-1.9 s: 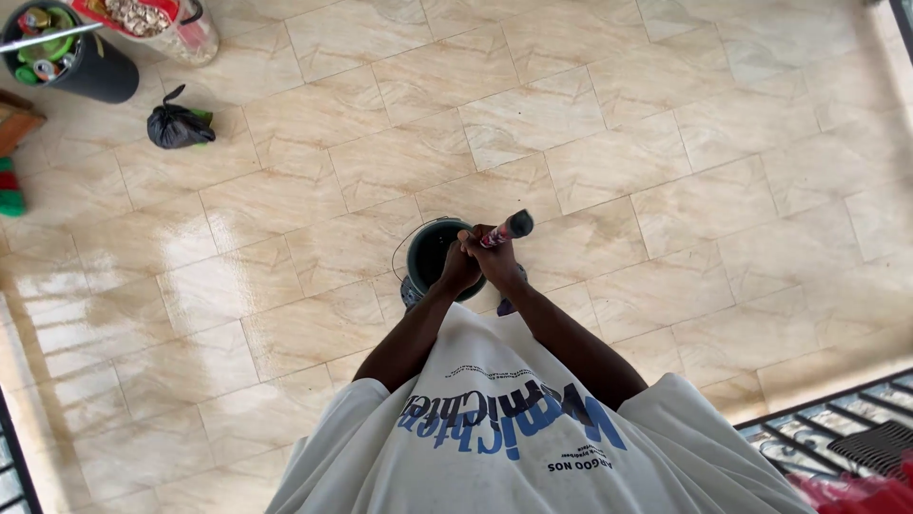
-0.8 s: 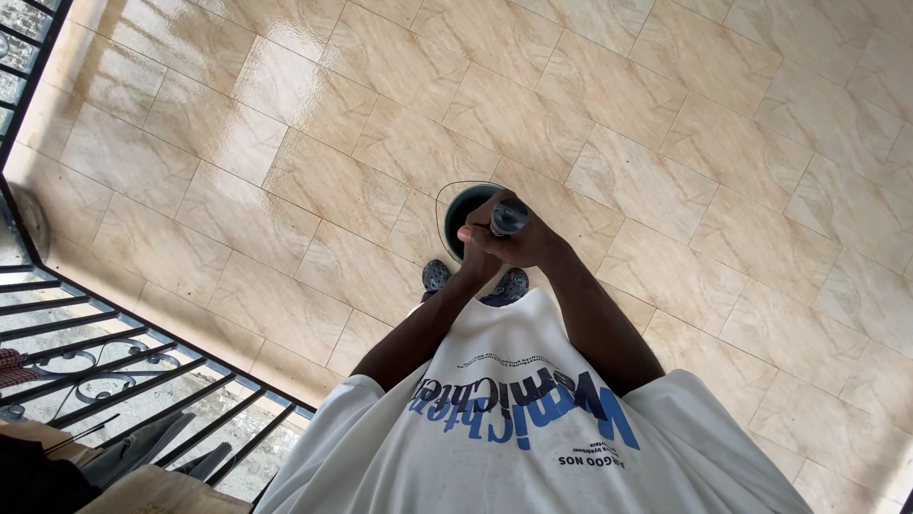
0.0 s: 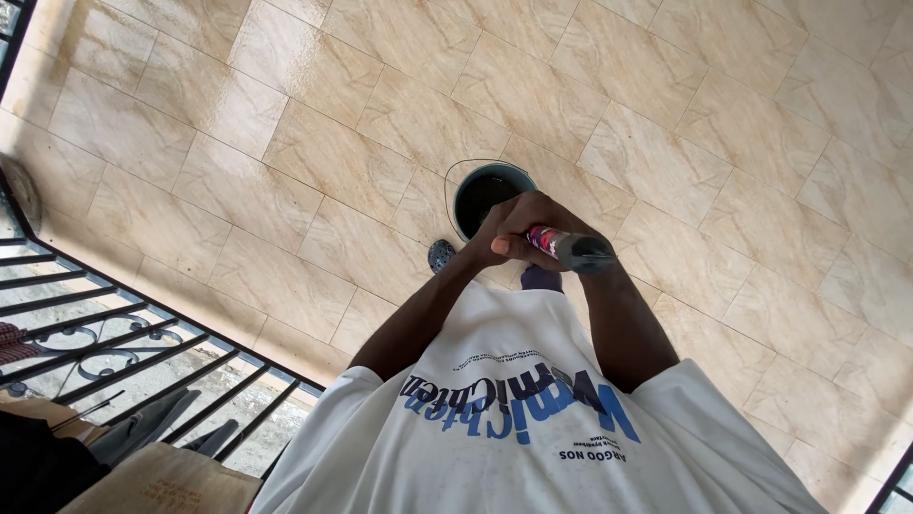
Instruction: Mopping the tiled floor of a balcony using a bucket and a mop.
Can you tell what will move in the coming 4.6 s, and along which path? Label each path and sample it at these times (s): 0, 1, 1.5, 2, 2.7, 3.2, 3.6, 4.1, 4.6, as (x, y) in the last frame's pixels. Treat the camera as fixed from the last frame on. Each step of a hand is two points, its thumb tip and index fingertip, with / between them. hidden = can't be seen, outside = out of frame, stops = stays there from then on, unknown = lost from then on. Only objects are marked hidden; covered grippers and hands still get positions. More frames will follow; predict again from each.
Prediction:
string mop with floral handle and green head: (536, 236) (607, 237) (547, 220) (587, 216) (533, 216) (612, 197) (551, 194) (578, 189) (597, 240)
left hand: (538, 231)/(542, 208) (588, 229)/(577, 215) (559, 210)/(549, 210) (580, 222)/(569, 217) (568, 214)/(563, 205) (601, 197)/(596, 191) (557, 206)/(548, 194) (562, 203)/(557, 185) (544, 231)/(536, 213)
right hand: (498, 237)/(525, 240) (620, 292)/(634, 258) (533, 194)/(548, 213) (568, 235)/(591, 231) (523, 225)/(549, 223) (592, 183)/(594, 207) (534, 182)/(551, 198) (555, 192)/(560, 178) (579, 231)/(575, 237)

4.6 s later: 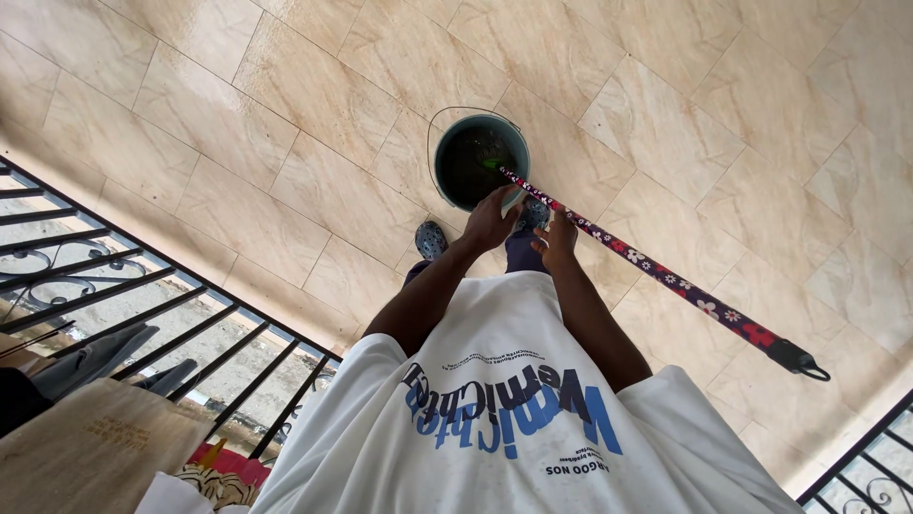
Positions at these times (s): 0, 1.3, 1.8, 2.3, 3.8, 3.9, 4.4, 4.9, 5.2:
string mop with floral handle and green head: (578, 221) (550, 217) (536, 231) (547, 221) (544, 233) (543, 233) (532, 241) (524, 248) (530, 255)
left hand: (519, 207)/(514, 185) (457, 173)/(437, 157) (464, 176)/(440, 157) (465, 180)/(441, 157) (471, 182)/(487, 192) (464, 177)/(499, 179) (463, 161)/(491, 158) (474, 175)/(497, 172) (479, 170)/(496, 179)
right hand: (561, 207)/(557, 213) (509, 197)/(514, 191) (487, 195)/(492, 190) (506, 198)/(507, 194) (520, 200)/(512, 195) (526, 204)/(515, 199) (522, 202)/(515, 216) (498, 144)/(473, 160) (477, 147)/(480, 157)

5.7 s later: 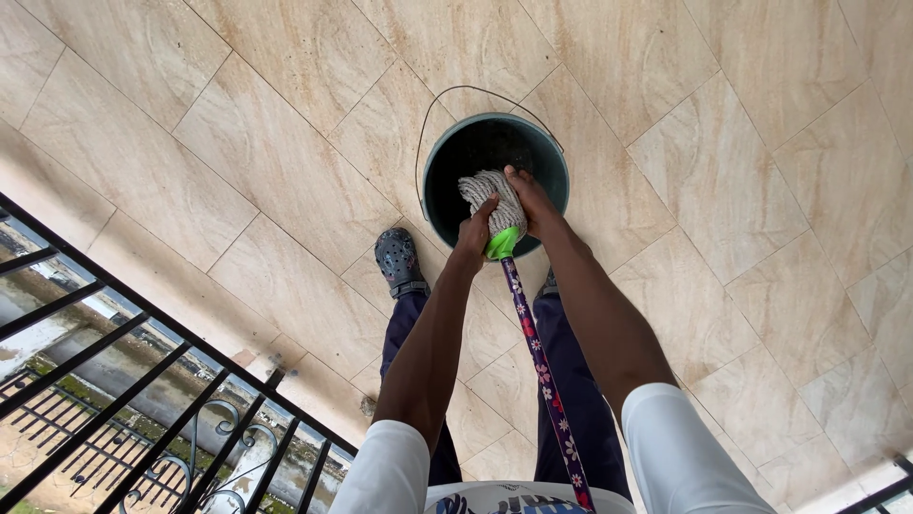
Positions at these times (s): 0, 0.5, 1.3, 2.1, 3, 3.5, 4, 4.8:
teal plastic bucket with wire handle: (495, 184) (495, 184) (495, 184) (511, 190) (735, 406) outside outside outside
string mop with floral handle and green head: (535, 343) (525, 280) (519, 221) (586, 321) outside outside outside outside
left hand: (494, 194)/(500, 214) (484, 207)/(462, 200) (469, 196)/(448, 166) (465, 174)/(446, 147) (689, 365)/(679, 326) outside outside outside
right hand: (505, 169)/(504, 168) (492, 219)/(505, 191) (529, 216)/(536, 195) (555, 216)/(580, 197) (780, 441)/(795, 416) outside outside outside

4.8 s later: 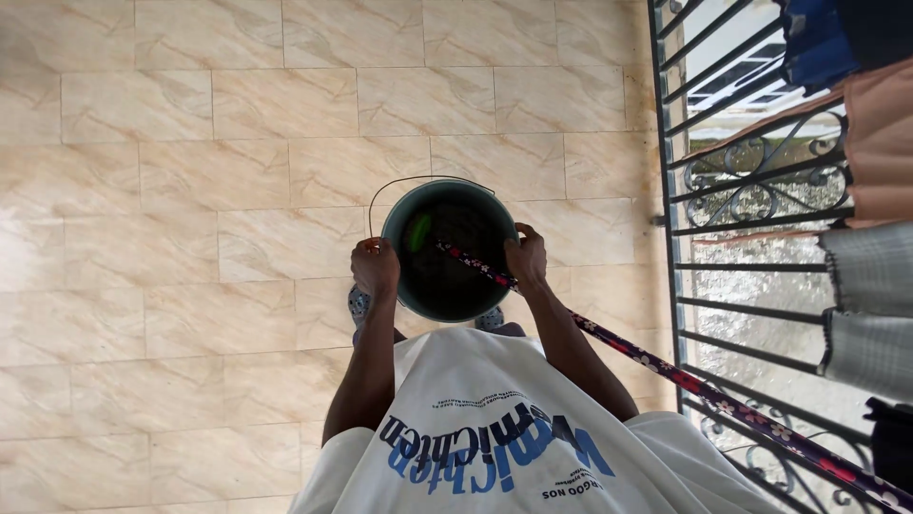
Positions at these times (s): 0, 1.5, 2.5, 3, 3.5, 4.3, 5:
teal plastic bucket with wire handle: (449, 250) (445, 339) (443, 317) stops
string mop with floral handle and green head: (591, 327) (552, 274) (537, 270) (490, 286) (491, 286) (491, 297) (531, 311)
left hand: (386, 240)/(381, 243) (414, 365)/(414, 372) (437, 338)/(426, 345) (455, 334)/(434, 336) (457, 337)/(435, 338) (451, 337)/(432, 335) (459, 322)/(476, 321)
right hand: (509, 242)/(513, 227) (465, 286)/(460, 277) (466, 286)/(456, 271) (479, 305)/(468, 299) (484, 295)/(487, 295) (487, 302)/(489, 302) (495, 314)/(493, 315)

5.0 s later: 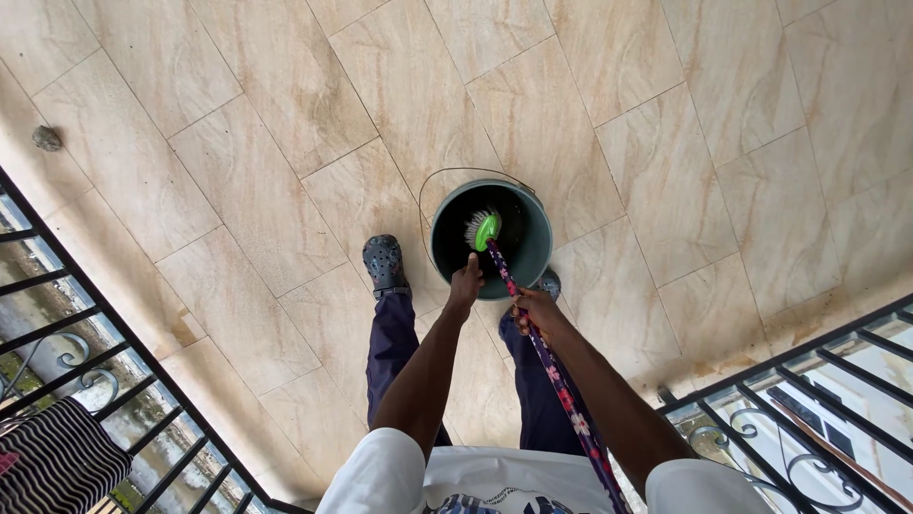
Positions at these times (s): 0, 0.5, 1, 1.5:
string mop with floral handle and green head: (539, 343) (524, 354) (511, 352) (511, 371)
left hand: (475, 253)/(482, 270) (442, 260)/(489, 239) (453, 239)/(482, 233) (467, 266)/(511, 262)
right hand: (514, 299)/(510, 296) (528, 353)/(512, 349) (528, 340)/(501, 361) (524, 248)/(490, 255)

